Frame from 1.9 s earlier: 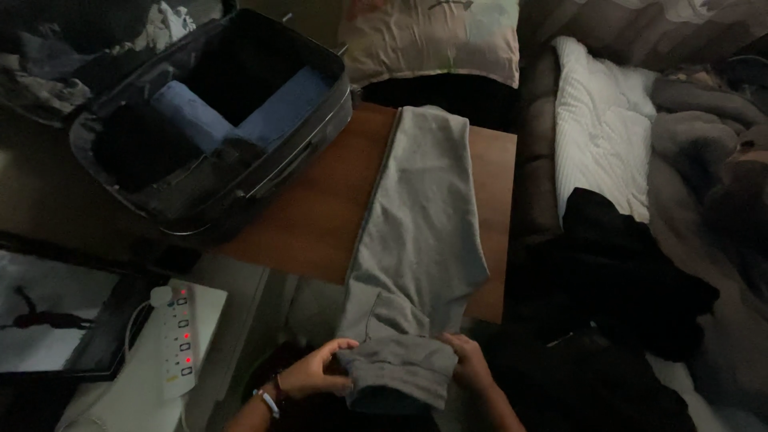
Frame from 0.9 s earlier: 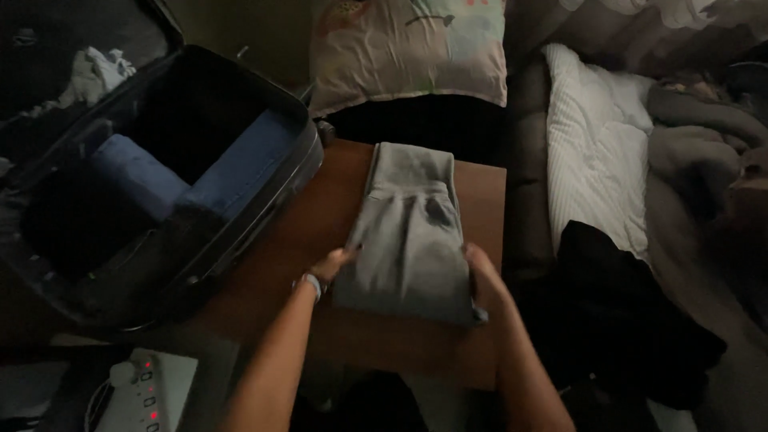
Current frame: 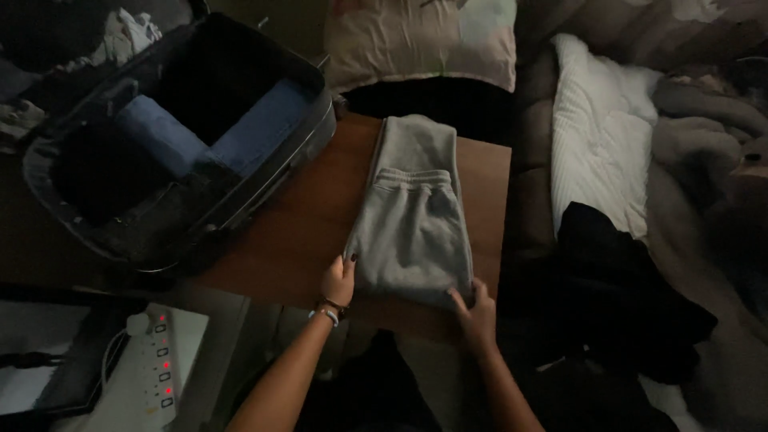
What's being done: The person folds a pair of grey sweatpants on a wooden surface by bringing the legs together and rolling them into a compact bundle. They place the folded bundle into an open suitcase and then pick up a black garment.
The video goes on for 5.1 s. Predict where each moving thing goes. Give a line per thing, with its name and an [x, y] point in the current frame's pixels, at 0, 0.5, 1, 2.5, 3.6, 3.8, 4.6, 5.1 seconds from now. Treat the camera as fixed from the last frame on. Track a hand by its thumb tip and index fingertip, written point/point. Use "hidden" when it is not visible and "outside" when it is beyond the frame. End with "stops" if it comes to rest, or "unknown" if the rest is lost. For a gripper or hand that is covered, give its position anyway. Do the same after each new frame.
grey sweatpants: [412, 218] [400, 254] [388, 293] [419, 199] [420, 212] [412, 238] [405, 248] [406, 234]
left hand: [352, 258]/[351, 265] [347, 339]/[341, 329] [342, 380]/[346, 356] [372, 271]/[366, 265] [375, 294]/[386, 283] [375, 301]/[379, 298] [354, 357]/[358, 358] [353, 356]/[358, 360]
right hand: [458, 284]/[472, 276] [431, 349]/[443, 341] [428, 381]/[422, 371] [435, 272]/[461, 261] [463, 277]/[449, 258] [425, 303]/[427, 294] [417, 349]/[421, 341] [393, 390]/[388, 351]

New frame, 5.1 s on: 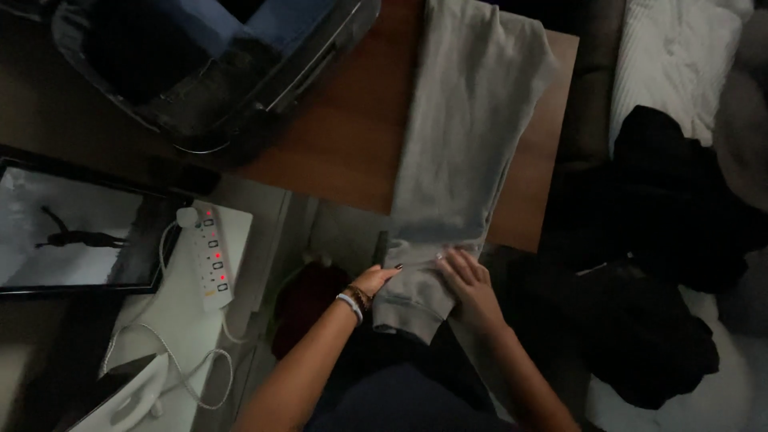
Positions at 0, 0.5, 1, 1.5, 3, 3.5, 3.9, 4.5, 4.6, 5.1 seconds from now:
grey sweatpants: [462, 144] [458, 168] [472, 169] [481, 165] [467, 147] [465, 148] [464, 146] [464, 149] [471, 152] [467, 156]
left hand: [400, 269]/[403, 273] [399, 297]/[396, 292] [402, 293]/[394, 264] [416, 333]/[411, 282] [403, 268]/[393, 276] [407, 281]/[397, 291] [404, 287]/[391, 294] [402, 278]/[396, 283] [408, 288]/[401, 284] [400, 270]/[420, 248]
right hand: [445, 297]/[442, 260] [471, 313]/[447, 290] [461, 327]/[451, 301] [477, 315]/[475, 299] [466, 306]/[475, 291] [456, 304]/[461, 298] [456, 305]/[464, 300] [424, 309]/[422, 276] [437, 303]/[436, 273] [450, 308]/[448, 282]

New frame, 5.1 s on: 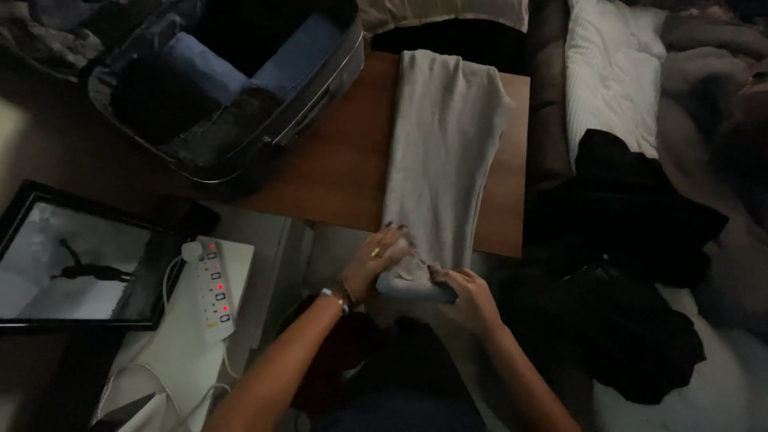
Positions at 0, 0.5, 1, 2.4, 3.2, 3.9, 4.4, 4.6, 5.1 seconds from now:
grey sweatpants: [442, 166] [441, 158] [441, 156] [449, 143] [440, 148] [445, 148] [444, 141] [442, 140] [449, 132]
left hand: [391, 275]/[407, 250] [390, 277]/[398, 269] [395, 279]/[399, 266] [411, 250]/[386, 215] [380, 252]/[405, 231] [396, 261]/[398, 241] [394, 207]/[386, 223] [392, 203]/[388, 221] [399, 198]/[390, 216]
right hand: [440, 304]/[436, 279] [448, 297]/[448, 255] [444, 279]/[440, 259] [456, 257]/[442, 228] [458, 271]/[457, 228] [468, 260]/[462, 242] [463, 215]/[473, 224] [465, 209]/[474, 222] [422, 233]/[427, 193]

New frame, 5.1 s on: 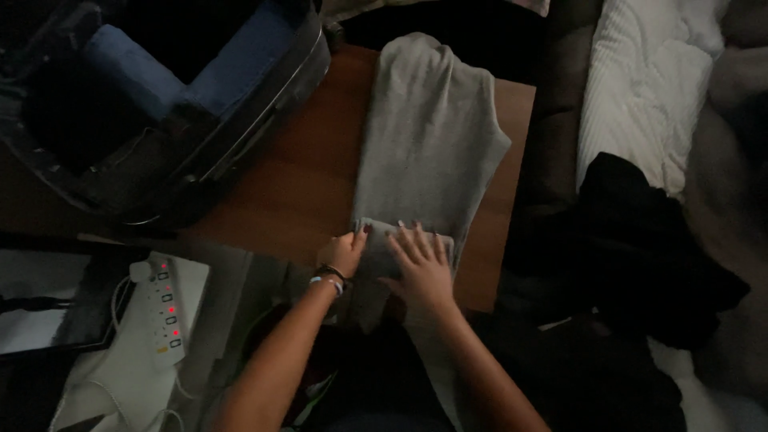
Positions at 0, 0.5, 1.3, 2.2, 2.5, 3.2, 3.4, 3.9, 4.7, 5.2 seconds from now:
grey sweatpants: [426, 156] [421, 153] [423, 146] [422, 141] [422, 142] [425, 153] [426, 155] [422, 155] [425, 161] [419, 177]
left hand: [365, 228]/[358, 244] [406, 283]/[395, 233] [394, 238]/[393, 220] [394, 243]/[396, 214] [394, 239]/[396, 213] [371, 275]/[395, 226] [374, 272]/[394, 223] [382, 277]/[391, 223] [360, 261]/[381, 230] [350, 296]/[365, 267]
right hand: [384, 278]/[391, 235] [394, 282]/[399, 232] [402, 232]/[403, 215] [397, 242]/[404, 215] [396, 234]/[405, 211] [394, 280]/[411, 227] [403, 278]/[411, 228] [400, 277]/[410, 225] [431, 270]/[431, 238] [434, 312]/[432, 281]

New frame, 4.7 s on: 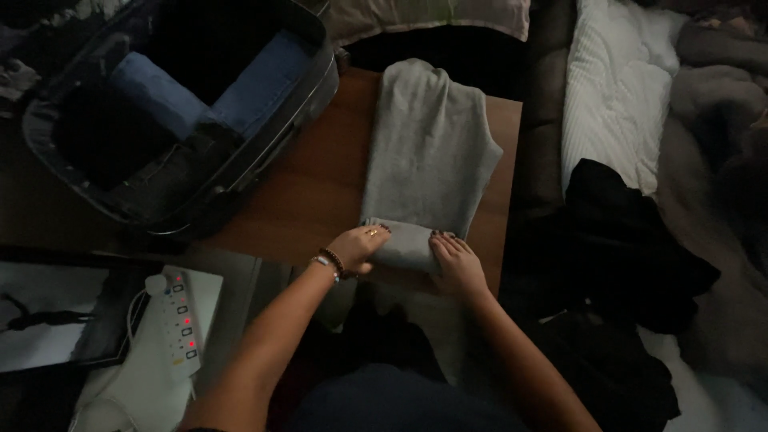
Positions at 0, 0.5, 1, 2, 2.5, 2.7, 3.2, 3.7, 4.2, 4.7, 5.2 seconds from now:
grey sweatpants: [426, 170] [421, 185] [421, 166] [420, 154] [418, 155] [418, 156] [420, 161] [421, 161] [417, 191] [414, 196] [412, 202]
left hand: [368, 265]/[387, 235] [360, 299]/[373, 271] [367, 242]/[354, 253] [400, 234]/[403, 205] [402, 239]/[400, 215] [404, 236]/[402, 212] [392, 269]/[400, 230] [382, 242]/[389, 214] [365, 287]/[382, 247] [377, 297]/[393, 254] [379, 290]/[396, 263]
right hand: [434, 271]/[434, 241] [439, 310]/[436, 282] [443, 248]/[451, 245] [404, 226]/[413, 204] [401, 233]/[410, 208] [400, 234]/[410, 208] [407, 270]/[418, 228] [440, 253]/[440, 230] [434, 293]/[437, 264] [434, 308]/[429, 272] [423, 313]/[430, 274]

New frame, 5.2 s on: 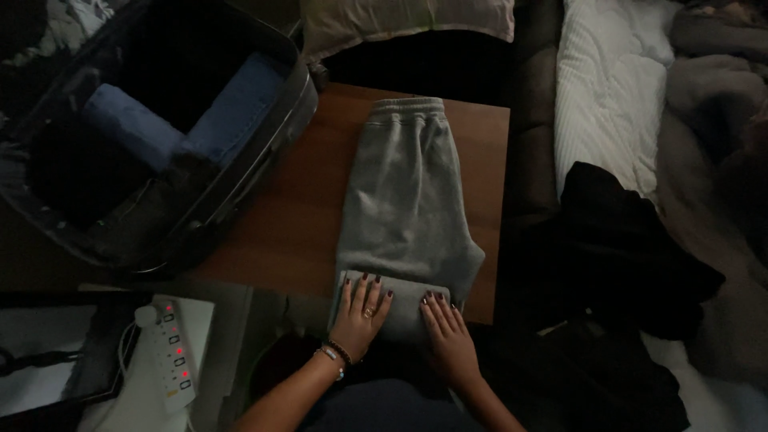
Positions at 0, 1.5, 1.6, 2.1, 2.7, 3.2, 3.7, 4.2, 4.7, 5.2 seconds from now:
grey sweatpants: [403, 226] [403, 211] [404, 210] [405, 205] [402, 204] [402, 204] [404, 204] [402, 208] [400, 209] [400, 229]
left hand: [373, 317]/[388, 290] [349, 232]/[346, 240] [347, 229]/[340, 230] [394, 245]/[394, 220] [392, 254]/[395, 225] [394, 251]/[394, 222] [402, 268]/[404, 233] [411, 281]/[406, 230] [375, 264]/[388, 239] [371, 300]/[383, 254]
right hand: [419, 340]/[424, 300] [457, 227]/[458, 228] [459, 222]/[457, 223] [406, 244]/[412, 222] [400, 256]/[406, 227] [404, 253]/[408, 225] [410, 260]/[422, 230] [431, 272]/[459, 241] [407, 283]/[411, 237] [415, 300]/[413, 256]

